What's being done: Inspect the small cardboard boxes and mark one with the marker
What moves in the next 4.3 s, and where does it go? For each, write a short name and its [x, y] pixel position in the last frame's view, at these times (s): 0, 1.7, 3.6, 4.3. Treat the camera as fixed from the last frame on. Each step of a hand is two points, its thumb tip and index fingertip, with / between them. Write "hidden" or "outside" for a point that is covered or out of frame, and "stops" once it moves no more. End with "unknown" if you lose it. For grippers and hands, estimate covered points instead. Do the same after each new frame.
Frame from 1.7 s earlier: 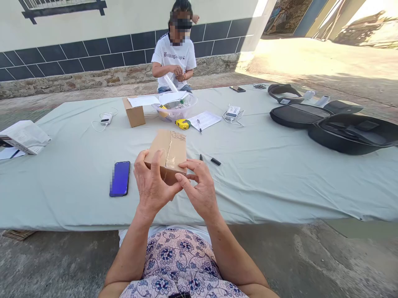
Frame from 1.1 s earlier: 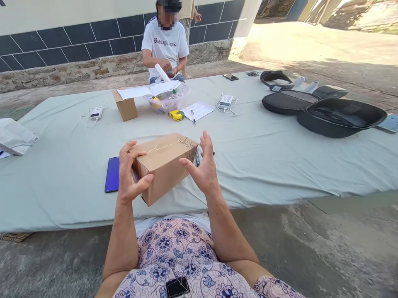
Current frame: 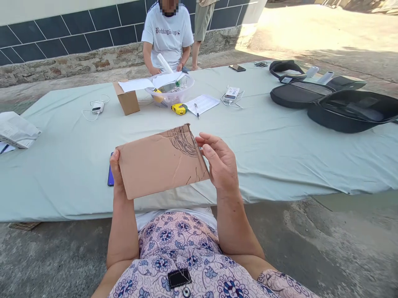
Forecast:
small taped cardboard box with black scribbles: [162, 161] [169, 147] [172, 140] [170, 143]
left hand: [116, 148]/[130, 149] [143, 154]/[137, 143] [147, 158]/[130, 140] [146, 159]/[128, 134]
right hand: [202, 145]/[198, 136] [167, 161]/[169, 142] [197, 153]/[208, 128] [193, 151]/[204, 129]

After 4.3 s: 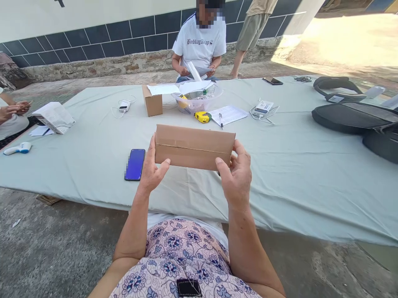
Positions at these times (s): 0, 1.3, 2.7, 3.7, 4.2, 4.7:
left hand: [167, 160]/[154, 133] [171, 156]/[156, 139] [178, 155]/[154, 140] [164, 160]/[156, 140] [163, 163]/[155, 141] [165, 152]/[158, 154]
right hand: [217, 159]/[232, 140] [209, 160]/[231, 141] [217, 161]/[239, 142] [233, 161]/[243, 151] [230, 159]/[228, 146] [233, 157]/[224, 160]

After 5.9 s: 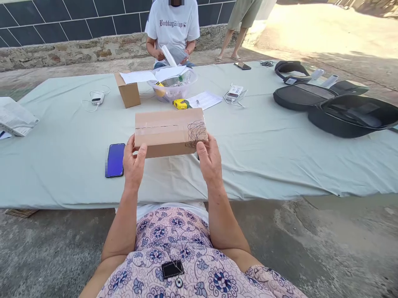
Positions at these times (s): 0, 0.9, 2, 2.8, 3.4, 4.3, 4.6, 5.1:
small taped cardboard box with black scribbles: [170, 132] [168, 142] [155, 146] [169, 165] [170, 164] [146, 145] [148, 143] [162, 150]
left hand: [145, 143]/[138, 134] [149, 142]/[138, 138] [118, 143]/[119, 145] [144, 151]/[132, 132] [175, 174]/[166, 134] [128, 143]/[113, 125] [126, 143]/[115, 130] [140, 155]/[136, 124]
right hand: [197, 142]/[200, 131] [195, 140]/[200, 138] [179, 155]/[191, 127] [202, 137]/[206, 152] [201, 136]/[201, 149] [160, 170]/[163, 142] [155, 166]/[171, 142] [184, 146]/[183, 146]

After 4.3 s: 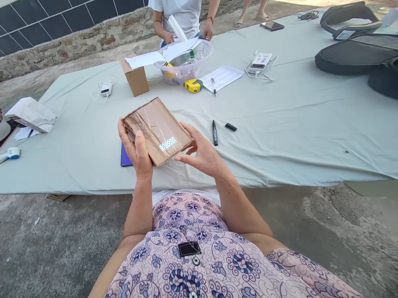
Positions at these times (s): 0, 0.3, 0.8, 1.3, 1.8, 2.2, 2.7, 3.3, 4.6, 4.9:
small taped cardboard box with black scribbles: [157, 132] [159, 131] [174, 136] [176, 146] [157, 138] [154, 133] [160, 129] [162, 128] [169, 139] [161, 135]
left hand: [138, 131]/[122, 114] [136, 131]/[125, 119] [151, 143]/[145, 111] [157, 139]/[155, 117] [122, 129]/[140, 118] [118, 130]/[134, 117] [127, 129]/[137, 124] [128, 129]/[140, 121] [135, 133]/[156, 126] [123, 137]/[139, 119]
right hand: [173, 157]/[174, 128] [168, 154]/[183, 128] [199, 130]/[197, 131] [201, 130]/[196, 127] [188, 145]/[184, 139] [192, 140]/[188, 132] [181, 155]/[193, 112] [187, 150]/[195, 112] [209, 129]/[203, 128] [199, 140]/[196, 118]

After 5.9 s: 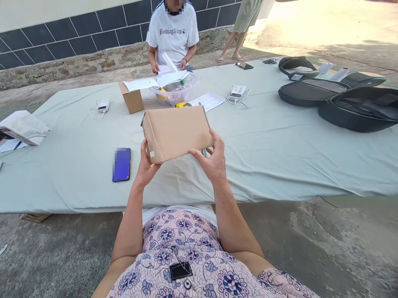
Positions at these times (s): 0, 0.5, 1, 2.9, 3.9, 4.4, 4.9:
small taped cardboard box with black scribbles: [177, 133] [181, 140] [188, 158] [172, 147] [167, 152] [165, 150] [169, 146]
left hand: [165, 160]/[146, 137] [134, 153]/[147, 144] unknown
right hand: [189, 150]/[207, 130] [202, 149]/[210, 131] [207, 147]/[217, 128] [196, 144]/[193, 140] [187, 155]/[183, 140] [186, 158]/[183, 139] [194, 148]/[191, 139]

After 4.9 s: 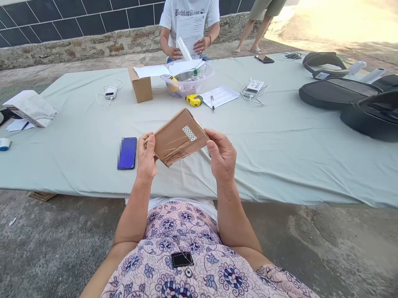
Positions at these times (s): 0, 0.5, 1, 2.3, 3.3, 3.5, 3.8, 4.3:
small taped cardboard box with black scribbles: [179, 137] [186, 130] [177, 134] [180, 137] [184, 145] [181, 146] [178, 147] [176, 144]
left hand: [152, 134]/[152, 135] [170, 144]/[154, 121] [160, 138]/[150, 123] [167, 139]/[160, 135] [170, 141]/[159, 129] [168, 142]/[157, 129] [166, 143]/[156, 130] [163, 140]/[153, 128]
right hand: [206, 141]/[203, 132] [218, 137]/[216, 130] [198, 148]/[206, 128] [181, 163]/[183, 160] [198, 141]/[207, 125] [195, 143]/[202, 128] [193, 142]/[198, 128] [190, 140]/[195, 126]

